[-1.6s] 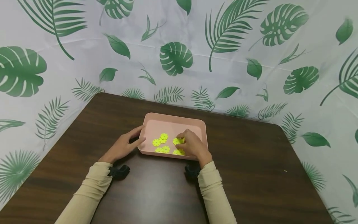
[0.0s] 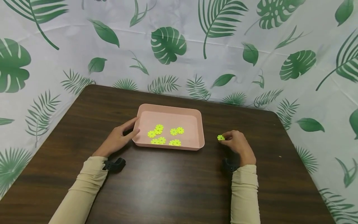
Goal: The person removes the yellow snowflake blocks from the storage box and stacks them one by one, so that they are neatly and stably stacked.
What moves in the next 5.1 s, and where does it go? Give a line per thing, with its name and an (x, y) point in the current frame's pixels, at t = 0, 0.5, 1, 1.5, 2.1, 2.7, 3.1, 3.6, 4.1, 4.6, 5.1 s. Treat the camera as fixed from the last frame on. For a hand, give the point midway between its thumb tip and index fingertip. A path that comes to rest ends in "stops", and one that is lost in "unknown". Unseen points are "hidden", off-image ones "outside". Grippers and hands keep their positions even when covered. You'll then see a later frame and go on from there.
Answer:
yellow snowflake block: (159, 128) (159, 128) (159, 128) (159, 127) (159, 127) (161, 127) (185, 121) (226, 136) (222, 137) stops
right hand: (222, 138) (207, 123) (162, 125) (160, 130) (160, 128) (162, 127) (186, 122) (227, 135) (223, 137) (224, 137) (218, 126)

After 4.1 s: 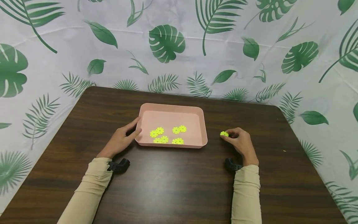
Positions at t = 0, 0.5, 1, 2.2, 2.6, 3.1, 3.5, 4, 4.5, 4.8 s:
yellow snowflake block: (160, 131) (160, 131) (160, 131) (159, 131) (159, 130) (159, 130) (159, 130) (163, 126) (203, 121) (225, 130)
right hand: (226, 134) (227, 134) (220, 124) (159, 131) (159, 131) (158, 131) (159, 132) (164, 128) (204, 122) (226, 130)

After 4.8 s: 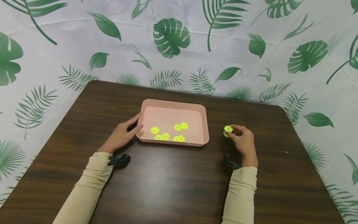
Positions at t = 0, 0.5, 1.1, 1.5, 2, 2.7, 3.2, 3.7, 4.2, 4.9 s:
yellow snowflake block: (155, 130) (155, 130) (155, 130) (155, 130) (155, 130) (154, 129) (154, 128) (173, 117) (224, 123) (228, 131)
right hand: (229, 128) (229, 131) (229, 131) (213, 118) (158, 128) (154, 130) (154, 129) (174, 119) (224, 122) (230, 131)

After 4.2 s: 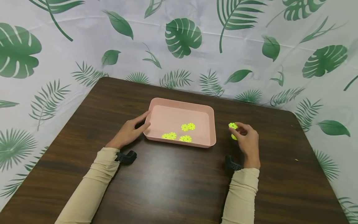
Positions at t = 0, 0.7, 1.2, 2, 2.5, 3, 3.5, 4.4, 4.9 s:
yellow snowflake block: (233, 126) (236, 134) stops
yellow snowflake block: (185, 128) (185, 128) (185, 128) (185, 128) (185, 128) (184, 127) (181, 126) (197, 120) (239, 133)
right hand: (233, 126) (238, 134) (237, 135) (208, 117) (187, 127) (184, 128) (182, 127) (198, 122) (239, 133)

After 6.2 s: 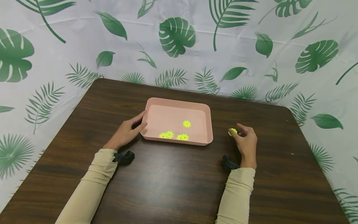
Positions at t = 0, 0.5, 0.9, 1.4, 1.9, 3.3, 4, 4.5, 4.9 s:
yellow snowflake block: (187, 124) (187, 124) (186, 123) (186, 123) (185, 125) (237, 129) (234, 131) stops
right hand: (234, 127) (195, 116) (189, 128) (186, 124) (186, 125) (237, 128) (236, 131) (235, 131) (225, 120)

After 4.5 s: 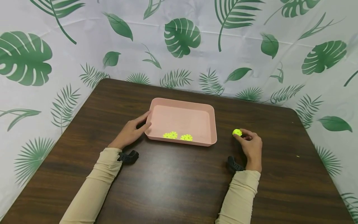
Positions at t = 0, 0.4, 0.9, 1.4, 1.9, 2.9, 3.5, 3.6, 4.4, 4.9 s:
yellow snowflake block: (167, 135) (167, 135) (167, 135) (167, 135) (167, 133) (166, 131) (166, 131) (167, 131) (167, 130) (182, 120)
right hand: (239, 132) (229, 121) (182, 122) (170, 132) (168, 132) (169, 131) (168, 132) (169, 132) (168, 131) (183, 122)

